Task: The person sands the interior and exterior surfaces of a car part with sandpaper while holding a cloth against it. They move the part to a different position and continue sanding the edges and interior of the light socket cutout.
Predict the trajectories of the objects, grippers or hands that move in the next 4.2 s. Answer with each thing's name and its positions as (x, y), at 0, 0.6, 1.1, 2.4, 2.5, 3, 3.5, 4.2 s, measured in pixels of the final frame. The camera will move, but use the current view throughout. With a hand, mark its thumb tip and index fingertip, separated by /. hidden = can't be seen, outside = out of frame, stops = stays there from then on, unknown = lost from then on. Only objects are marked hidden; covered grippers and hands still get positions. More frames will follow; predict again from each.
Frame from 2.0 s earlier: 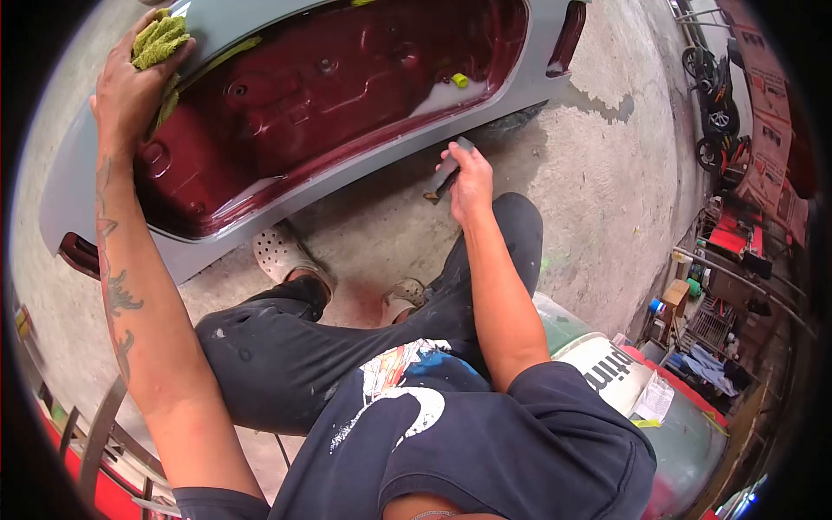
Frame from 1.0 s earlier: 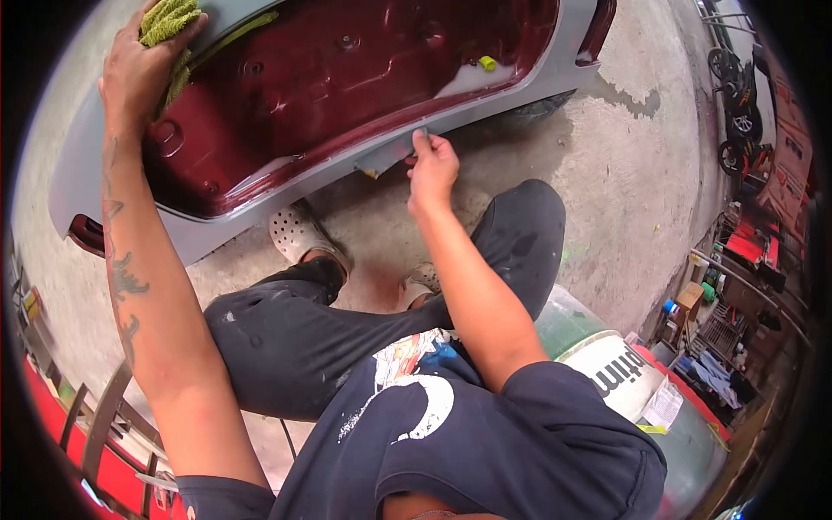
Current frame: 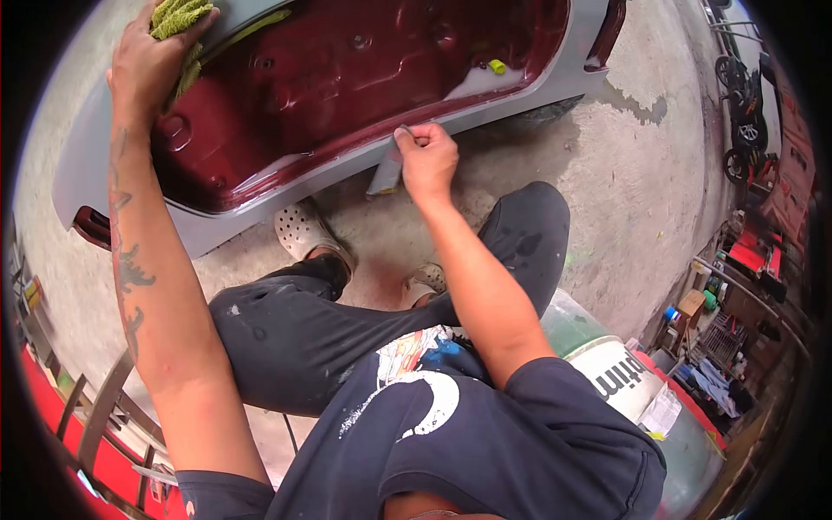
folded gray sandpaper: (387, 170) (367, 167) (432, 135) (570, 63) (572, 52) (580, 34) (563, 63) (570, 25)
yellow-green cloth: (181, 19) (189, 66) (182, 19) stops
left hand: (220, 6)/outside (215, 12)/outside (201, 13)/outside stops
right hand: (402, 129)/(410, 135) (392, 138)/(394, 146) (454, 112)/(459, 119) (562, 45)/(568, 48) (563, 38)/(571, 41) (563, 27)/(582, 30) (544, 58)/(574, 49) (549, 37)/(565, 11)

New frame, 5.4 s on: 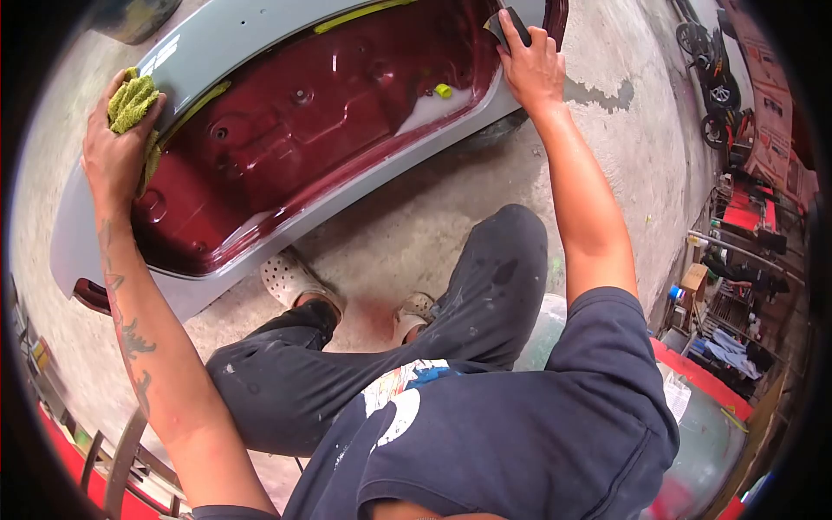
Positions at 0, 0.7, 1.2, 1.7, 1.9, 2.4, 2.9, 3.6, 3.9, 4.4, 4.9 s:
folded gray sandpaper: (507, 26) (494, 16) (490, 105) (499, 67) (499, 59) (493, 16) (416, 21) (256, 72) (275, 73) (262, 91) (269, 94)
right hand: (507, 50)/(503, 10) (510, 34)/(503, 7) (508, 113)/(490, 83) (514, 85)/(497, 50) (507, 84)/(502, 47) (500, 41)/(503, 2) (455, 7)/outside (238, 72)/(249, 45) (276, 48)/(284, 42) (257, 87)/(262, 78) (268, 76)/(275, 69)

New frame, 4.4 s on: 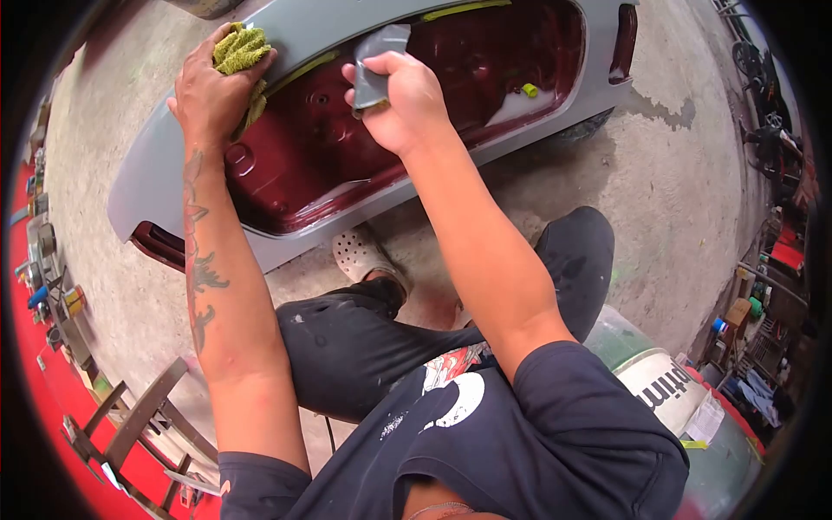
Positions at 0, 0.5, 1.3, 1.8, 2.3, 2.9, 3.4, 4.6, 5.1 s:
folded gray sandpaper: (376, 62) (378, 68) (321, 90) (368, 101) (338, 103) (340, 128) (357, 111) (318, 112) (381, 114)
yellow-green cloth: (241, 53) (242, 52) (241, 54) (244, 53) (245, 69) (250, 77) (258, 101) (257, 99) (245, 62)
right hand: (373, 58)/(376, 51) (378, 52)/(384, 47) (330, 113)/(331, 108) (389, 119)/(368, 95) (364, 104)/(330, 91) (349, 156)/(325, 136) (377, 119)/(354, 105) (308, 150)/(300, 111) (403, 131)/(380, 101)

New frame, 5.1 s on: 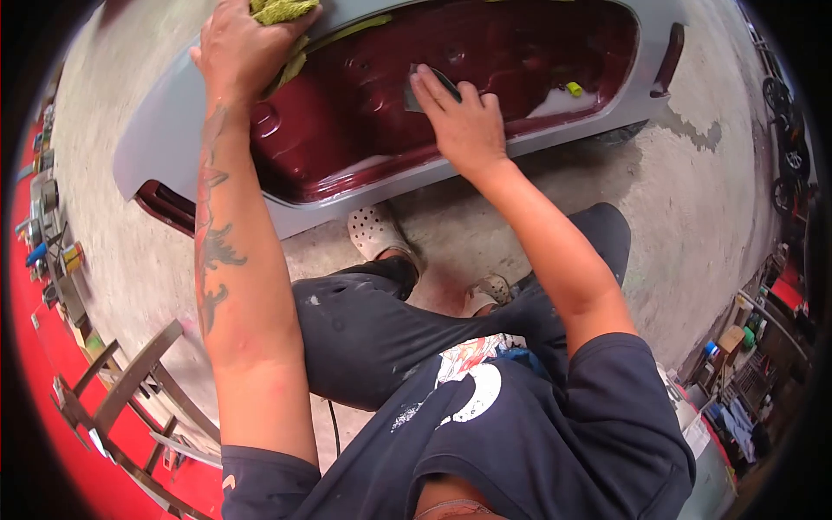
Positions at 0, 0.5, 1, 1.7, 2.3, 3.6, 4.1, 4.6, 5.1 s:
folded gray sandpaper: (422, 90) (442, 56) (498, 48) (502, 54) (502, 35) (520, 51) (533, 34) (504, 74) (518, 75)
right hand: (443, 110)/(423, 76) (452, 90)/(438, 55) (486, 71)/(492, 36) (501, 83)/(507, 46) (484, 68)/(494, 26) (525, 80)/(530, 43) (541, 59)/(531, 22) (512, 98)/(501, 60) (510, 107)/(519, 65)

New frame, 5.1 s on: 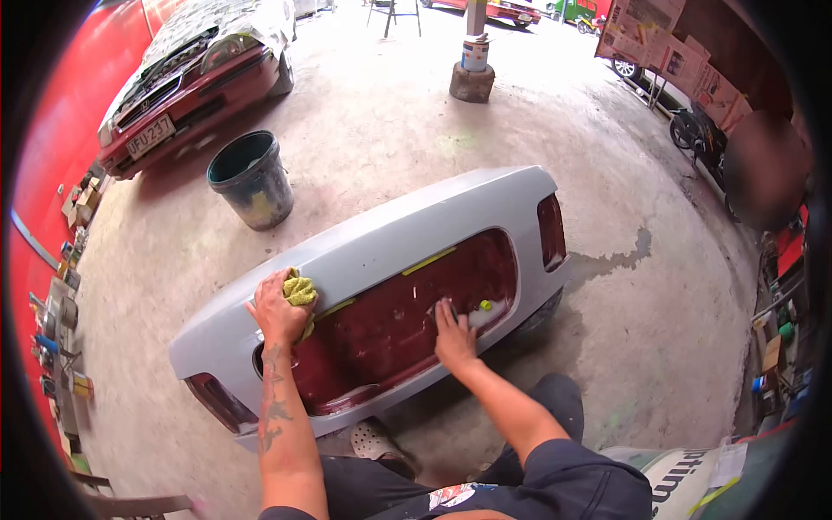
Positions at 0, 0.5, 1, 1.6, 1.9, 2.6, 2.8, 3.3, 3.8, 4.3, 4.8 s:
folded gray sandpaper: (442, 312) (447, 309) (440, 327) (459, 316) (466, 320) (483, 291) (466, 319) (495, 315) (489, 315) (492, 315) (503, 316)
right hand: (443, 335)/(441, 305) (450, 336)/(442, 308) (449, 347)/(445, 319) (459, 334)/(470, 309) (468, 335)/(468, 313) (470, 303)/(480, 286) (467, 334)/(469, 318) (503, 325)/(497, 313) (489, 331)/(485, 314) (500, 325)/(494, 307) (506, 325)/(502, 316)

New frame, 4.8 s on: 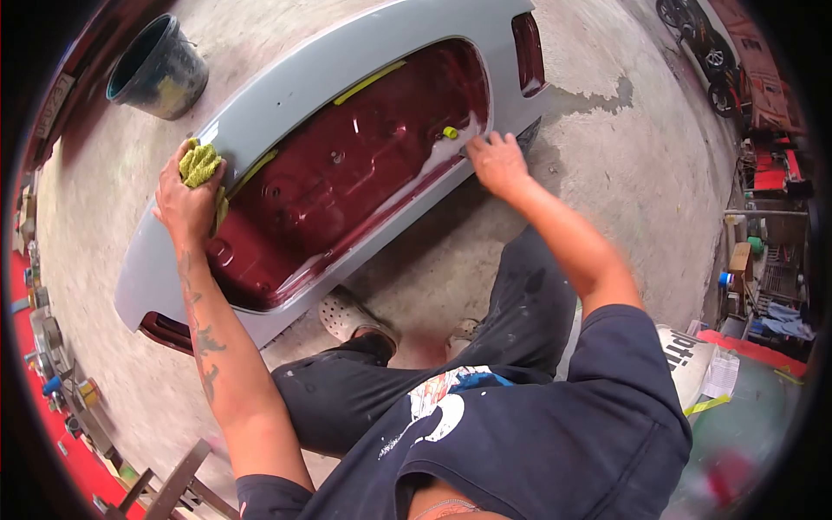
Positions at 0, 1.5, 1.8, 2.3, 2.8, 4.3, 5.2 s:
folded gray sandpaper: (473, 147) (435, 194) (326, 282) (359, 199) (307, 270) (364, 207) (307, 159)
yellow-green cloth: (199, 165) (200, 163) (201, 168) (207, 182) (221, 205) (199, 169) (199, 164)
right hand: (478, 159)/(472, 147) (443, 211)/(431, 193) (347, 299)/(325, 283) (371, 217)/(357, 192) (317, 296)/(296, 285) (372, 214)/(363, 194) (311, 143)/(306, 140)

